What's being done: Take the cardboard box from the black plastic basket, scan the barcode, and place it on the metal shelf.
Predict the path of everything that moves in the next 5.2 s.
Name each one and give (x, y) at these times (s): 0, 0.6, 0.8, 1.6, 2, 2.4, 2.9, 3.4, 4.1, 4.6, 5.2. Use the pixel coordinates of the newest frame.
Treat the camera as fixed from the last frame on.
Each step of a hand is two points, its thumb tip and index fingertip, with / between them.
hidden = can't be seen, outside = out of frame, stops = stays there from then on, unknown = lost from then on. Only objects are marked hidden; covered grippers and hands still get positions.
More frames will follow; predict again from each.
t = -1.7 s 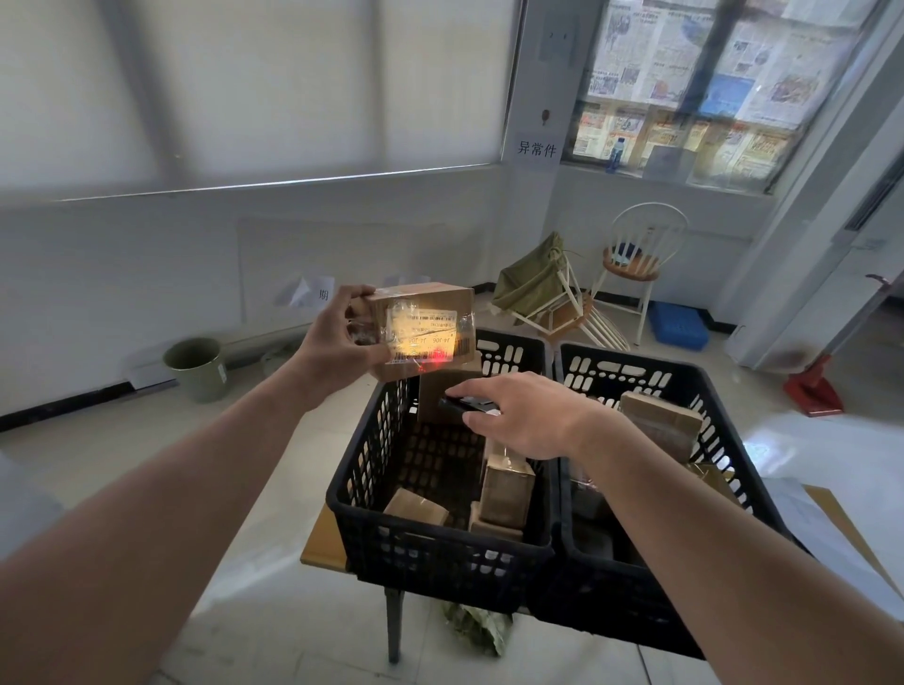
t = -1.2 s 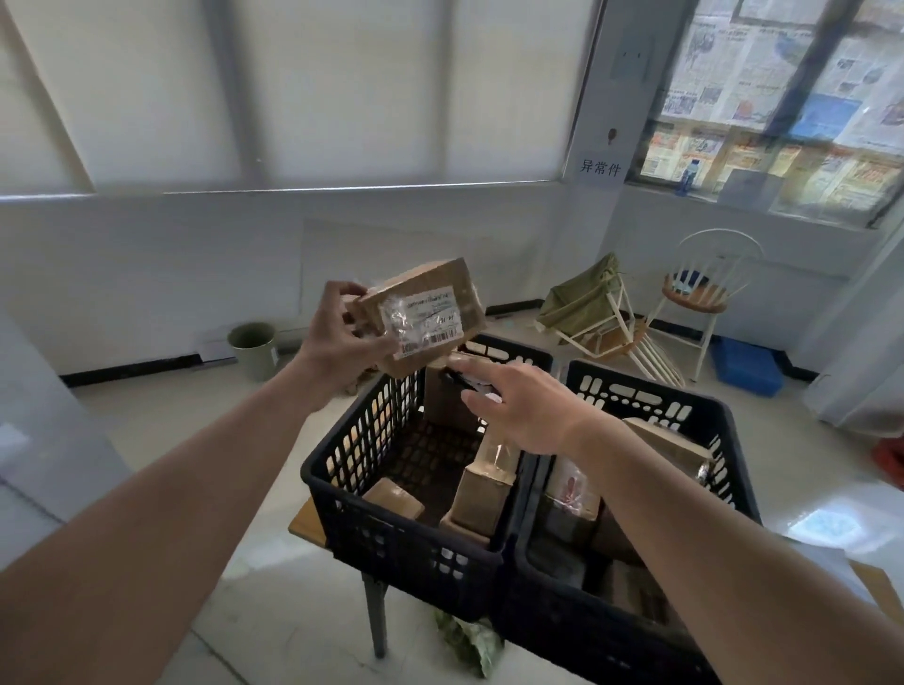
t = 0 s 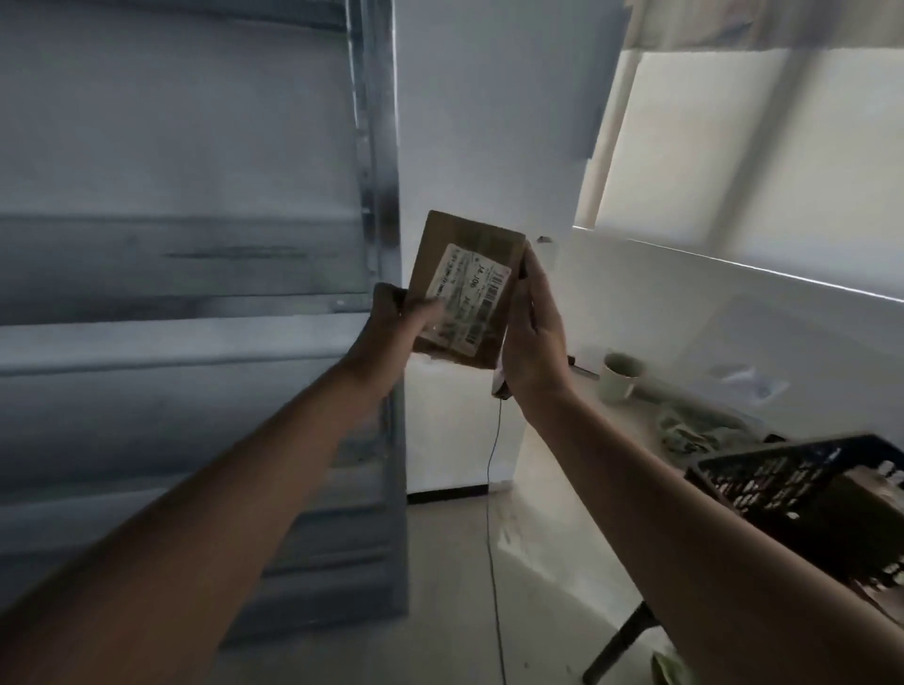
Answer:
taped cardboard box with white shipping label: (463, 290) (147, 246) (55, 225) outside outside outside outside outside outside outside hidden
black handheld barcode scanner: (501, 384) (171, 330) (91, 299) outside outside outside outside outside outside outside outside
left hand: (445, 302)/(424, 298) (46, 247)/(4, 189) outside outside outside outside outside outside outside outside outside
right hand: (525, 285)/(526, 248) (144, 214)/(148, 171) (56, 186)/(50, 145) outside outside outside outside outside outside outside outside

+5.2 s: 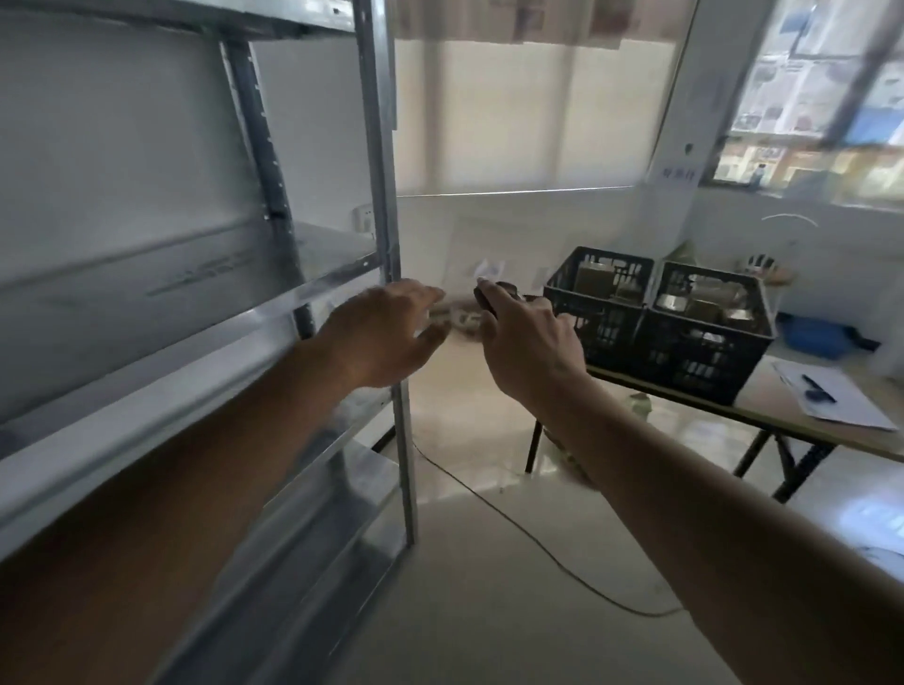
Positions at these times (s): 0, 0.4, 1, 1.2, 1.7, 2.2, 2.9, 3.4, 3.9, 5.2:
small cardboard box marked 0056: hidden hidden hidden hidden (585, 296) (577, 318) (582, 314) (595, 277) (605, 245) (605, 217)
black handheld barcode scanner: (493, 295) (598, 268) (649, 255) (643, 252) (608, 268) (601, 275) (605, 272) (618, 258) (631, 239) (618, 223)
left hand: (452, 321)/(440, 291) (567, 278)/(560, 262) (624, 267)/(618, 256) (617, 268)/(612, 259) (584, 286)/(587, 287) (569, 314)/(577, 318) (583, 310)/(583, 303) (595, 266)/(579, 269) (604, 230)/(588, 244) (598, 230)/(601, 208)
right hand: (483, 312)/(481, 272) (595, 271)/(598, 251) (649, 255)/(649, 244) (643, 253)/(642, 242) (608, 269)/(608, 262) (600, 276)/(601, 271) (605, 272)/(607, 267) (617, 257)/(622, 251) (626, 242)/(626, 236) (617, 219)/(614, 216)

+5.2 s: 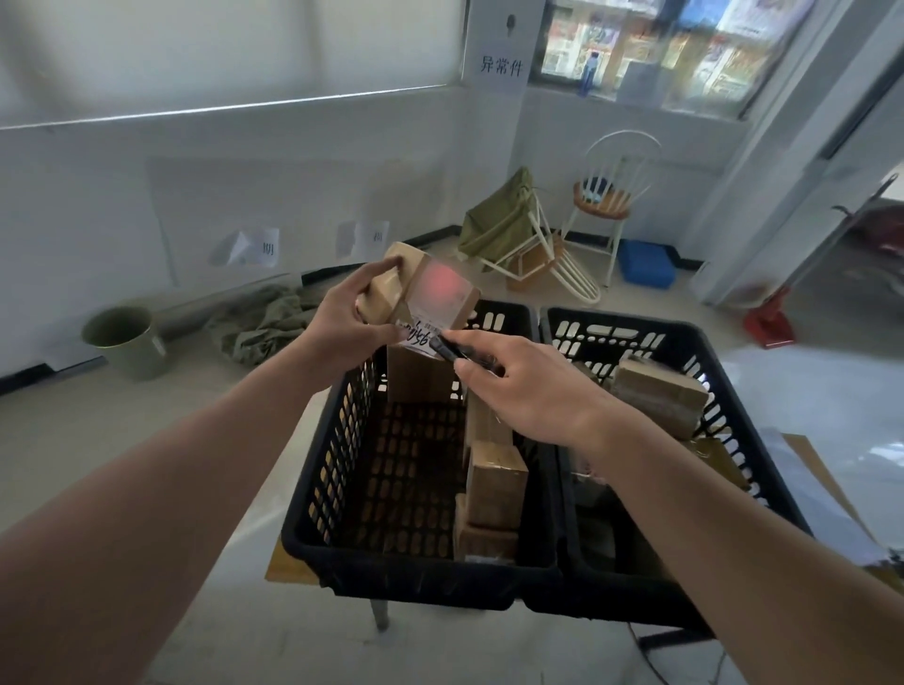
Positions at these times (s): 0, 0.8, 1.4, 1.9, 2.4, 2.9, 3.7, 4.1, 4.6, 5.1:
small cardboard box marked 0056: (420, 298) (401, 280) (399, 275) (418, 248) (288, 443) hidden hidden hidden hidden hidden
black handheld barcode scanner: (465, 354) (458, 356) (457, 346) (488, 242) (345, 313) hidden hidden hidden hidden hidden
left hand: (407, 337)/(403, 261) (385, 317)/(386, 240) (384, 313)/(383, 233) (388, 303)/(364, 203) (272, 520)/(58, 380) unknown
right hand: (461, 353)/(445, 320) (456, 357)/(439, 330) (455, 344)/(441, 317) (485, 244)/(493, 199) (363, 340)/(326, 241) unknown

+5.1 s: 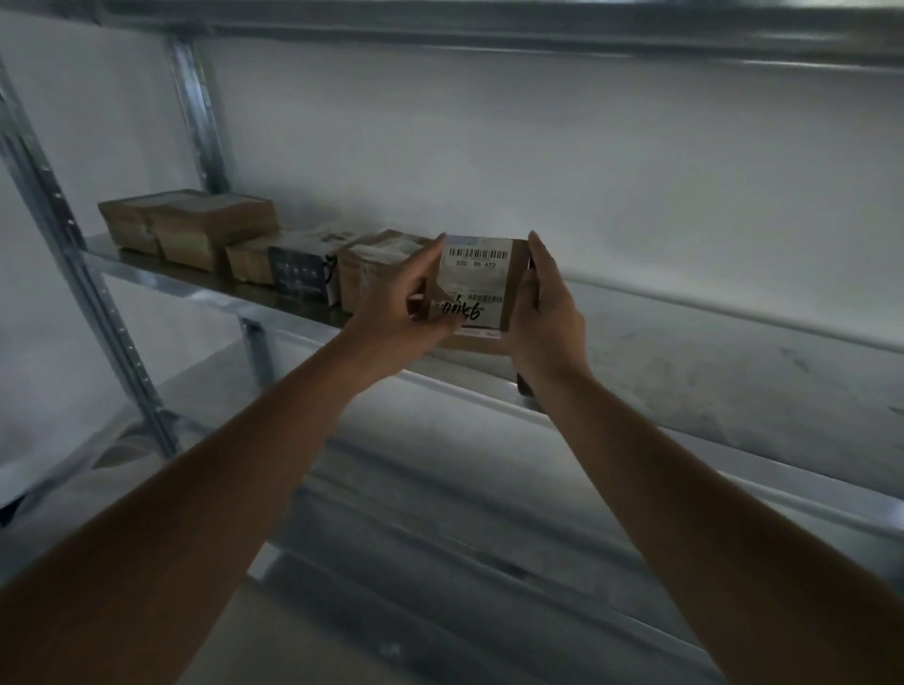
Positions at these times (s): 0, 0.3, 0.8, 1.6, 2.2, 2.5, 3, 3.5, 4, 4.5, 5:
small cardboard box marked 0056: (476, 292) (472, 278) (448, 285) (445, 297) (445, 297) hidden hidden hidden hidden hidden hidden
black handheld barcode scanner: (524, 381) (524, 352) (519, 346) (526, 265) (743, 384) outside hidden hidden hidden hidden hidden
left hand: (457, 325)/(451, 237) (458, 294)/(455, 224) (438, 280)/(461, 277) (452, 271)/(463, 250) (658, 373)/(676, 328) outside unknown
right hand: (533, 274)/(535, 232) (524, 257)/(525, 230) (503, 278)/(493, 267) (521, 264)/(540, 241) (735, 392)/(765, 360) outside unknown

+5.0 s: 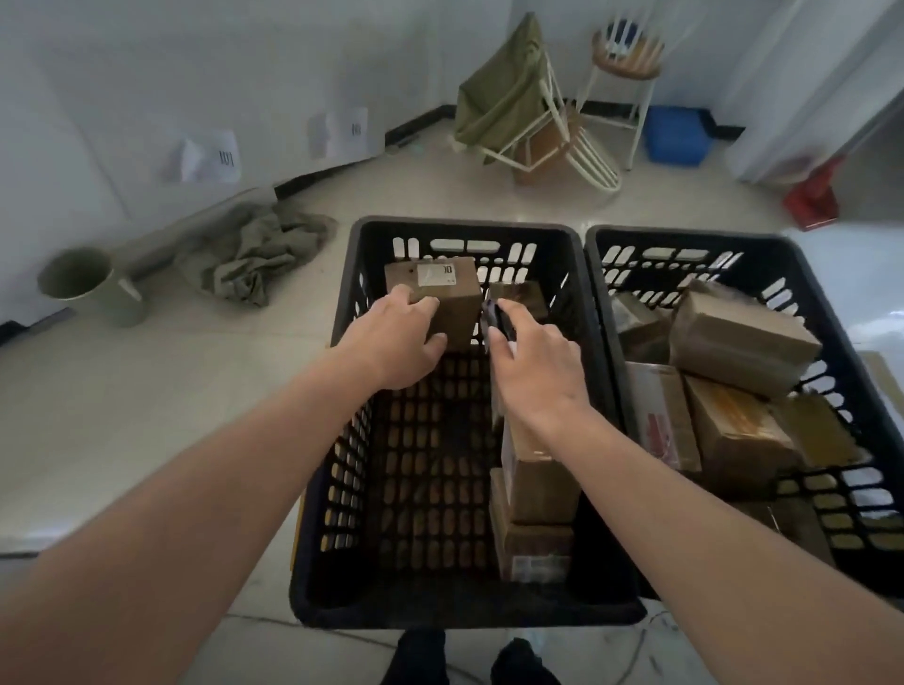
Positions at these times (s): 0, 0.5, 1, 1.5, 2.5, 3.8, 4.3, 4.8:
flat cardboard box marked A34 with 10 sticker: (438, 297) (445, 306) (449, 324) (446, 349) (460, 278) (412, 316) (354, 228) (194, 327)
black handheld barcode scanner: (496, 319) (498, 300) (505, 294) (515, 290) (585, 289) (651, 522) (634, 312) outside
left hand: (444, 334)/(432, 301) (431, 306)/(417, 265) (449, 335)/(417, 296) (438, 324)/(403, 331) (463, 299)/(437, 232) (361, 473)/(335, 331) (231, 512)/(63, 265) unknown
right hand: (492, 325)/(503, 295) (494, 305)/(500, 282) (502, 300)/(506, 274) (512, 297)/(516, 271) (582, 294)/(558, 252) (674, 551)/(584, 485) (653, 327)/(632, 193) (502, 232)/(402, 7)

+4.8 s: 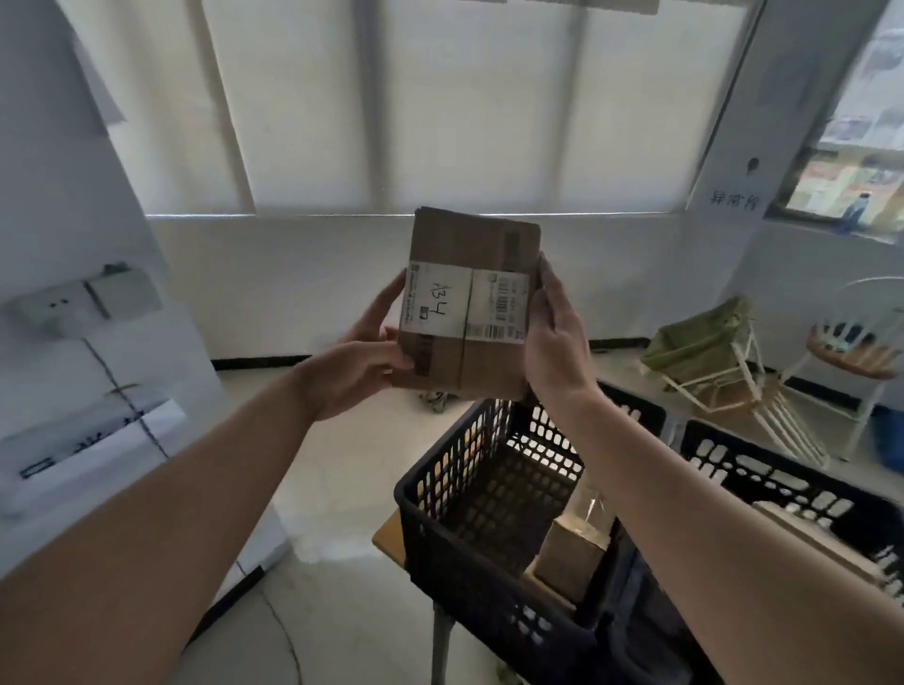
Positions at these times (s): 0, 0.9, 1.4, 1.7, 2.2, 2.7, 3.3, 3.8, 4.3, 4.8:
black handheld barcode scanner: (476, 420) outside hidden hidden hidden hidden hidden hidden hidden hidden
right hand: (541, 295)/(537, 256) outside unknown

